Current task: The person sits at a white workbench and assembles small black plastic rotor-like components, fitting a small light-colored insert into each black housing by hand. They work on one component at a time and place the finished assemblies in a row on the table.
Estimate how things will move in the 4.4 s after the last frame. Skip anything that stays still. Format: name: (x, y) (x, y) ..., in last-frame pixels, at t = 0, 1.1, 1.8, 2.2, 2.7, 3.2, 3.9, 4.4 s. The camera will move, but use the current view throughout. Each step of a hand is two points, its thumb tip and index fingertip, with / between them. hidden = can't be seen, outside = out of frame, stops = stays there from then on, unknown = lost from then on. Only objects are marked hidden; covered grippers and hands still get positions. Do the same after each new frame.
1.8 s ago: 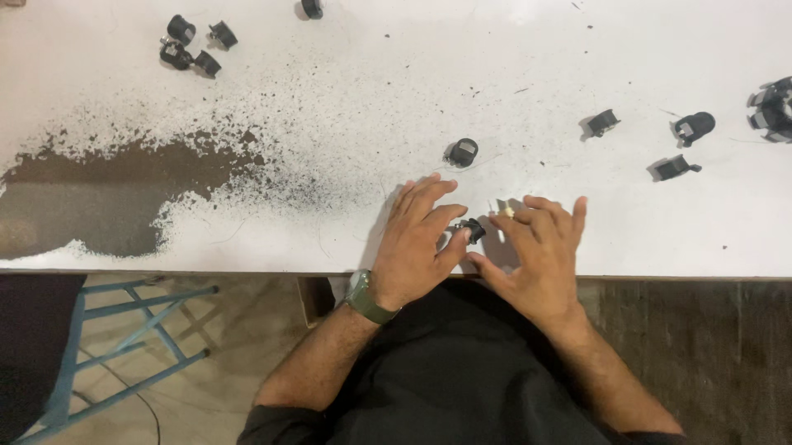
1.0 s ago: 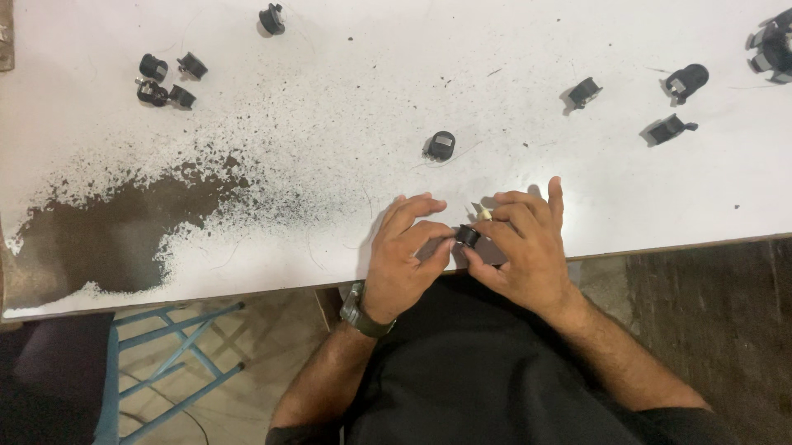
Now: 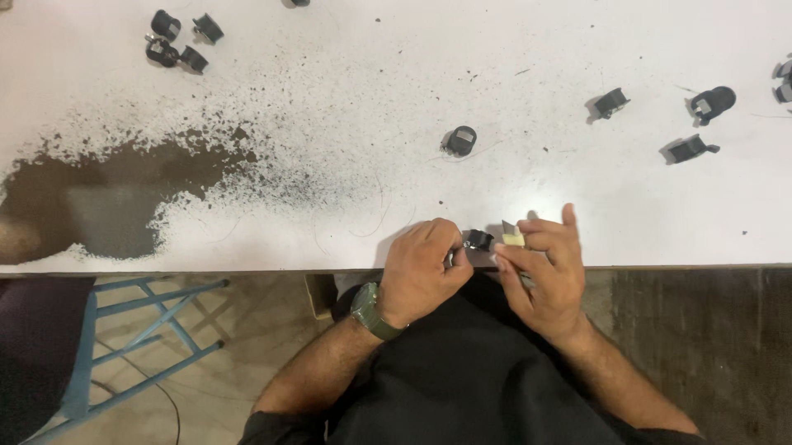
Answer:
small blade with pale taped handle: (512, 235) (598, 192) (506, 206) (513, 207) (522, 202) (497, 259) (491, 267) (486, 257)
black plastic bobbin: (478, 240) (663, 103) stops
black plastic bobbin: (460, 141) (460, 138) (484, 225) (491, 225) (481, 226) stops
left hand: (460, 252)/(450, 247) (468, 163)/(450, 132) (475, 238)/(475, 189) (478, 241)/(483, 228) (491, 285)/(469, 234) (468, 252)/(465, 239) stops
right hand: (494, 254)/(498, 246) (586, 208)/(586, 199) (481, 244)/(494, 214) (488, 243)/(500, 218) (483, 259)/(504, 218) (489, 260)/(495, 250) (481, 260)/(488, 256) (485, 264)/(488, 262)

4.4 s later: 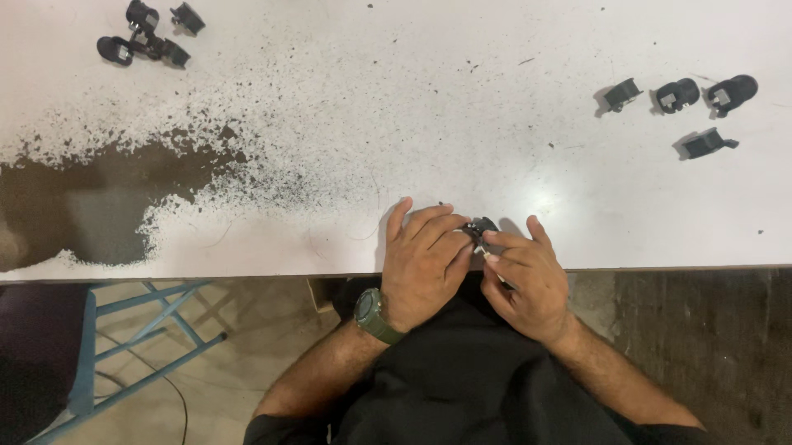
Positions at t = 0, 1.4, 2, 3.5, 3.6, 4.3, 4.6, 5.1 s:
small blade with pale taped handle: (488, 256) (506, 213) (506, 215) (612, 144) (603, 142) (506, 73) (390, 341) (508, 211)
black plastic bobbin: (481, 230) (483, 232) (483, 236) (790, 7) (790, 7) hidden hidden hidden
bunch of black plastic bobbins: (148, 36) (148, 36) (148, 36) (148, 36) (148, 36) (148, 36) (148, 36) (160, 5)
left hand: (468, 248)/(466, 243) (456, 244)/(456, 237) (459, 240)/(456, 234) (386, 259)/(390, 243) (374, 263)/(376, 247) (271, 237)/(268, 236) (286, 204)/(284, 200) outside
right hand: (486, 262)/(490, 261) (483, 250)/(493, 225) (485, 252)/(494, 227) (612, 153)/(617, 139) (609, 147)/(610, 130) (497, 76)/(491, 33) (398, 342)/(399, 332) (511, 221)/(502, 214)

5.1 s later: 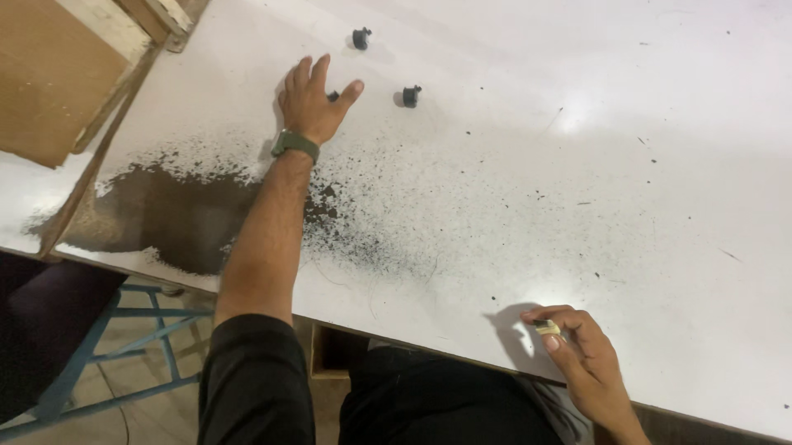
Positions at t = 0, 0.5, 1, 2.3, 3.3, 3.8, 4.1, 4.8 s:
small blade with pale taped handle: (547, 328) (533, 343) (582, 344) (538, 324) (532, 380) (530, 383) (517, 371) (554, 323)
bunch of black plastic bobbins: (316, 99) (417, 88) (512, 255) (501, 250) stops
left hand: (376, 75)/(332, 36) (450, 96)/(442, 79) (531, 265)/(547, 233) (501, 369)/(530, 338) (501, 354)/(507, 348) (503, 347)/(506, 340) (499, 352)/(497, 346) (503, 350)/(521, 306)
right hand: (549, 338)/(541, 328) (535, 347)/(528, 342) (582, 354)/(582, 345) (518, 359)/(529, 328) (521, 371)/(531, 365) (518, 370)/(528, 366) (514, 373)/(522, 372) (532, 360)/(539, 332)

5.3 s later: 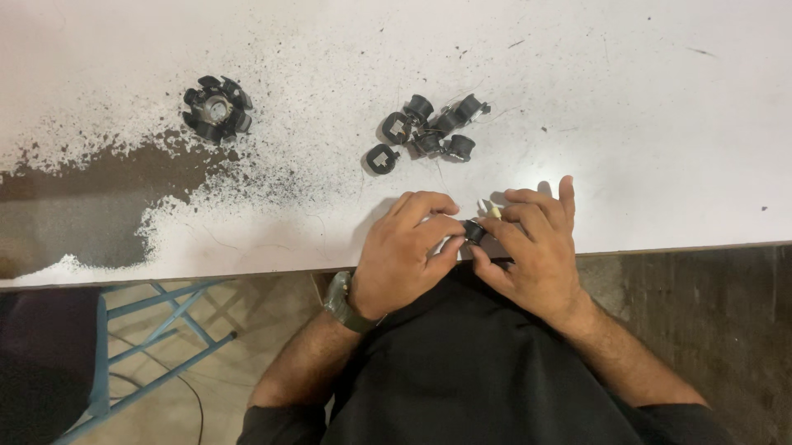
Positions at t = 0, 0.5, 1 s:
small blade with pale taped handle: (491, 210) (492, 212) (487, 255)
left hand: (455, 244)/(453, 232) (455, 237)/(450, 227) (459, 252)/(448, 249)
right hand: (476, 248)/(481, 223) (475, 251)/(481, 226) (483, 264)/(486, 256)

